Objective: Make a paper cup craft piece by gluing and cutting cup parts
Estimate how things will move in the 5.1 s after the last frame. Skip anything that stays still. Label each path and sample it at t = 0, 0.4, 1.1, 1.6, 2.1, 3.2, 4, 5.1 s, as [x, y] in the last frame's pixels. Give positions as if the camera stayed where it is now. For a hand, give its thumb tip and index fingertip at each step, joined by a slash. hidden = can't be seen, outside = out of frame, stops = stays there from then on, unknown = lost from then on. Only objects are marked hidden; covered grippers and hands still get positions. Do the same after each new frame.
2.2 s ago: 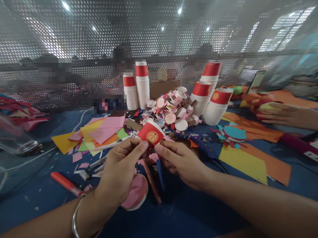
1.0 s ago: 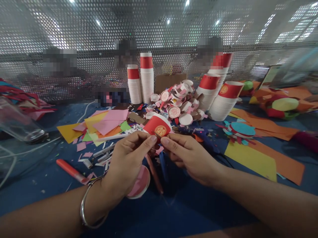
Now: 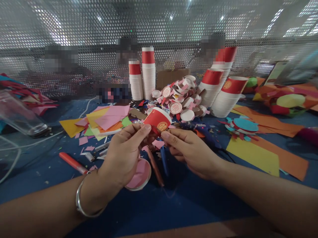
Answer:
left hand: [155, 125]/[152, 130] [155, 127]/[153, 132] [159, 130]/[157, 138] [154, 123]/[152, 129] [155, 127]/[155, 133] [155, 125]/[153, 133] [156, 127]/[156, 134] [162, 131]/[159, 139]

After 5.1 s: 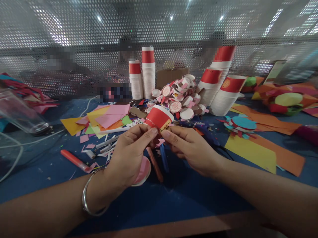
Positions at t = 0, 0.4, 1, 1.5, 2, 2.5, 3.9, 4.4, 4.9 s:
red and white cut paper cup: [159, 118] [159, 124] [154, 121] [156, 124] [154, 130] stops
red and white paper ring strip: hidden hidden [145, 128] [159, 139] [164, 135] [148, 162] [136, 167] [135, 168] [133, 168]
pink paper disc with white rim: [141, 171] [141, 171] [141, 171] [141, 171] [141, 171] [141, 171] [141, 171] [135, 171] [133, 171]
small metal snips: hidden hidden [172, 119] [176, 126] [177, 128] [172, 125] [169, 126] [171, 127] [171, 128]
left hand: [161, 127]/[158, 135] [159, 128]/[156, 135] [143, 123]/[144, 127] [158, 132]/[157, 138] [172, 139]/[163, 142] [148, 170]/[144, 174] [144, 177]/[151, 161] [144, 176]/[149, 159] [138, 171]/[144, 159]
right hand: [160, 131]/[167, 144] [160, 131]/[170, 145] [169, 120]/[174, 130] [162, 133]/[168, 133] [163, 133]/[169, 133] [162, 134]/[168, 133] [161, 135]/[168, 136] stops

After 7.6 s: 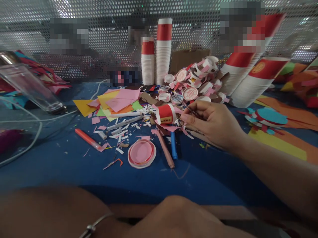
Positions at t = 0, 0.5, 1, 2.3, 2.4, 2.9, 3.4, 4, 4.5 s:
red and white paper ring strip: [142, 152] [142, 152] hidden [148, 138] [149, 137] [159, 137] [166, 141] stops
pink paper disc with white rim: [142, 154] [142, 154] [142, 154] [148, 139] [149, 139] [159, 139] [166, 142] stops
small metal snips: [189, 109] [188, 112] [184, 112] [183, 119] [183, 119] [183, 119] [180, 123] [179, 123] [178, 125]
right hand: [178, 118]/[184, 119] [177, 120]/[184, 120] [180, 120]/[186, 121] [177, 125]/[181, 127] [176, 126]/[181, 127] [172, 127]/[179, 131] [169, 131]/[173, 130] [168, 134]/[173, 130] [171, 133]/[172, 130]

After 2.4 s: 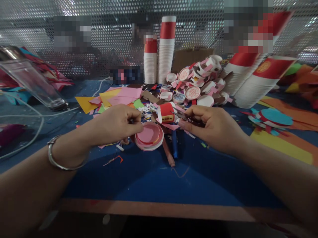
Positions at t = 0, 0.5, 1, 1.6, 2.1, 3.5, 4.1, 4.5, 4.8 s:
red and white paper ring strip: [149, 135] [160, 135] [166, 139] [166, 139] [167, 140] [174, 140] [165, 120] [164, 115] [163, 117]
pink paper disc with white rim: [149, 136] [160, 136] [166, 139] [166, 140] [167, 140] [171, 147] stops
small metal snips: [184, 117] [184, 117] [182, 121] [180, 121] [179, 123] [181, 119] [178, 116] [181, 118] [180, 121]
left hand: [142, 128]/[134, 132] [161, 130]/[147, 130] [170, 130]/[154, 131] [169, 134]/[155, 126] [169, 135]/[155, 126] [173, 128]/[164, 138] [164, 122]/[159, 124] [163, 119]/[158, 118] [167, 125]/[162, 124]
right hand: [177, 124]/[182, 126] [173, 125]/[180, 129] [170, 129]/[174, 128] [168, 131]/[174, 128] [171, 131]/[173, 128] [171, 126]/[173, 128] [175, 122]/[175, 125] [173, 123]/[177, 133] [172, 126]/[177, 136]

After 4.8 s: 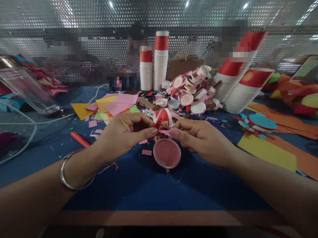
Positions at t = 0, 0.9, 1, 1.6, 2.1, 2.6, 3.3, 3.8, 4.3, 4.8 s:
red and white paper ring strip: [158, 124] [159, 124] [159, 125] [159, 125] [159, 125] [159, 125] [158, 125] [158, 122] [152, 120] [155, 145]
small metal snips: [175, 128] [173, 130] [173, 130] [172, 130] [174, 128] [174, 127] [175, 127] [175, 127] [178, 127] [184, 128]
left hand: [163, 132]/[158, 130] [165, 131]/[158, 131] [165, 131]/[159, 132] [166, 132]/[160, 132] [163, 133]/[160, 134] [159, 132]/[159, 133] [159, 132]/[159, 133] [157, 130]/[156, 134] [149, 119]/[146, 134] [161, 133]/[158, 140]
right hand: [167, 132]/[172, 143] [165, 134]/[172, 145] [165, 134]/[172, 145] [165, 133]/[174, 146] [167, 131]/[175, 144] [168, 130]/[177, 144] [169, 131]/[180, 144] [169, 132]/[183, 144] [163, 138]/[175, 136] [165, 138]/[173, 137]

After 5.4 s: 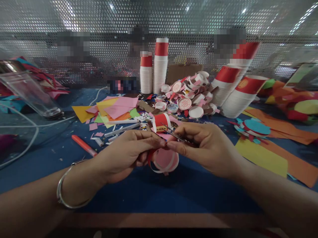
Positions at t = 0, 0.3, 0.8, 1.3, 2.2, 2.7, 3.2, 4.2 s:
red and white paper ring strip: [160, 159] [160, 160] [161, 162] [161, 162] [157, 153] [158, 154] [158, 157] [165, 140]
small metal snips: [179, 137] [179, 137] [179, 130] [179, 130] [173, 138] [174, 141] [174, 142] [177, 123]
left hand: [168, 141]/[161, 150] [165, 141]/[162, 150] [168, 144]/[161, 157] [169, 144]/[161, 162] [162, 135]/[153, 148] [163, 141]/[154, 153] [163, 140]/[153, 152] [162, 143]/[161, 148]
right hand: [160, 149]/[170, 148] [160, 150]/[168, 149] [166, 154]/[170, 150] [168, 154]/[173, 149] [169, 146]/[173, 149] [169, 150]/[179, 154] [170, 150]/[184, 157] [172, 131]/[182, 140]

